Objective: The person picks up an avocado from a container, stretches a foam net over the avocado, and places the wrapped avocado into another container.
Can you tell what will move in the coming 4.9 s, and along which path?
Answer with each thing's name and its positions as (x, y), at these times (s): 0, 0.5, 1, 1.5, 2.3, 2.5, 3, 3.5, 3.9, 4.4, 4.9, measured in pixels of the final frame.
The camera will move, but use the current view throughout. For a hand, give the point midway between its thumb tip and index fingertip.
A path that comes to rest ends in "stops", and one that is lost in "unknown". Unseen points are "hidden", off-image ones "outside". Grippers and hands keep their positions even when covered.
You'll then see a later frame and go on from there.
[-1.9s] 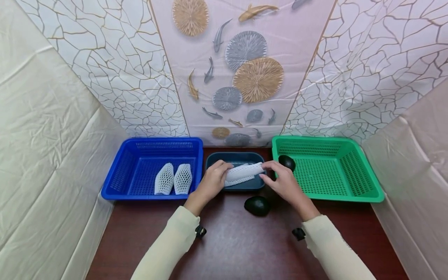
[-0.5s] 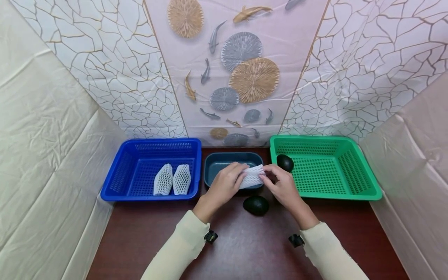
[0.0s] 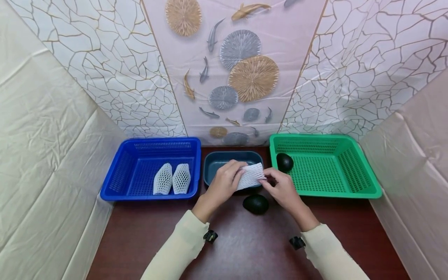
left hand: (250, 167) (247, 167) (247, 170) (251, 172) (250, 176) (251, 177) (251, 173) (251, 174) (248, 169) (246, 168) (248, 172)

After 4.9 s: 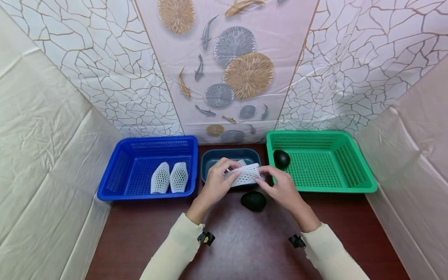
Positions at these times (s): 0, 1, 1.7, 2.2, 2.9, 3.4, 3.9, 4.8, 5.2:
white foam net sleeve: (243, 175) (245, 180) (242, 176) (233, 177) (226, 181) stops
dark green avocado: (253, 201) (253, 201) (253, 201) (253, 201) (253, 201) (252, 201) (251, 202) (255, 199) (261, 195)
left hand: (245, 169) (254, 178) (247, 176) (237, 176) (228, 179) stops
right hand: (261, 176) (261, 179) (265, 177) (267, 184) (258, 196) (254, 198) (251, 200) (257, 196) (261, 193)

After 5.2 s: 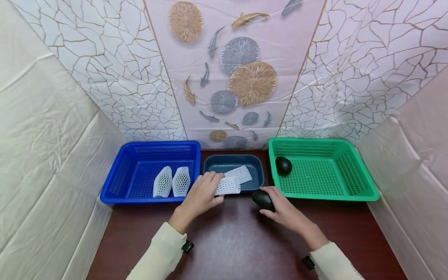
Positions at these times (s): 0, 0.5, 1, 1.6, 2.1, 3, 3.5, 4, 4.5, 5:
white foam net sleeve: (227, 186) (230, 185) (236, 184) (239, 184) (243, 184) stops
dark green avocado: (263, 200) (271, 190) (265, 186) (262, 185) (260, 184) (258, 184) (256, 184) stops
left hand: (228, 184) (232, 183) (237, 183) (242, 181) (245, 181) (246, 183) (248, 184) (249, 184) (251, 186) (243, 183)
right hand: (263, 198) (270, 187) (265, 185) (263, 184) (259, 183) (262, 183) (259, 183) (257, 184) (257, 185) (262, 184)

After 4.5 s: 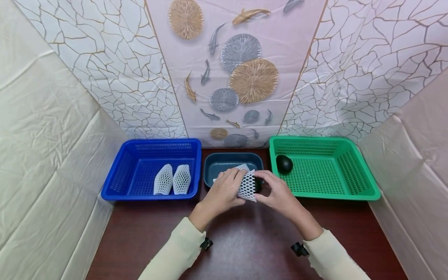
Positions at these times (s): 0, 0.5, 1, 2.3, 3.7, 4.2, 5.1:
left hand: (252, 184) (244, 181) (241, 183) (246, 184) (247, 182) (244, 184) (249, 183)

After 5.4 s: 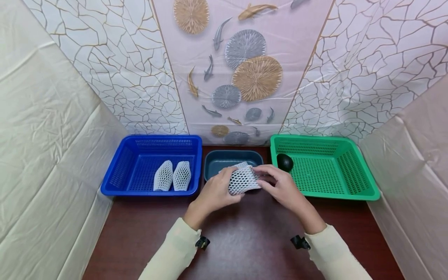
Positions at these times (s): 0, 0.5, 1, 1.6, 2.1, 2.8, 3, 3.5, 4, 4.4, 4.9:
white foam net sleeve: (242, 180) (225, 174) (197, 165) (163, 162) (147, 163) (144, 168) (145, 168) (148, 170) stops
dark green avocado: (239, 181) (222, 176) (194, 167) (161, 164) (146, 166) (144, 171) (145, 171) (147, 173) (149, 175) (147, 176) (145, 179)
left hand: (245, 180) (228, 174) (200, 166) (166, 164) (150, 165) (148, 170) (148, 171) (149, 172) (152, 169) (165, 161) (189, 164)
right hand: (259, 175) (273, 176) (282, 175) (286, 179) (285, 180) (285, 182) (286, 184) (288, 188) (289, 189) (290, 186) (291, 178)

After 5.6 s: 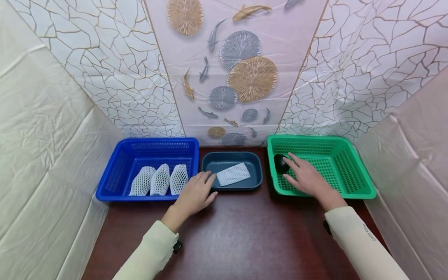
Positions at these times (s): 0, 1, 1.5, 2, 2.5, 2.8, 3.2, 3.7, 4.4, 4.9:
dark green avocado: (281, 163) (281, 163) (281, 161) (280, 159) (279, 159) (279, 159) (281, 160) (287, 157) (291, 153) (292, 156)
right hand: (288, 167) (285, 158) (287, 157) (283, 157) (282, 157) (282, 160) (285, 159) (290, 156) (293, 150) (292, 154)

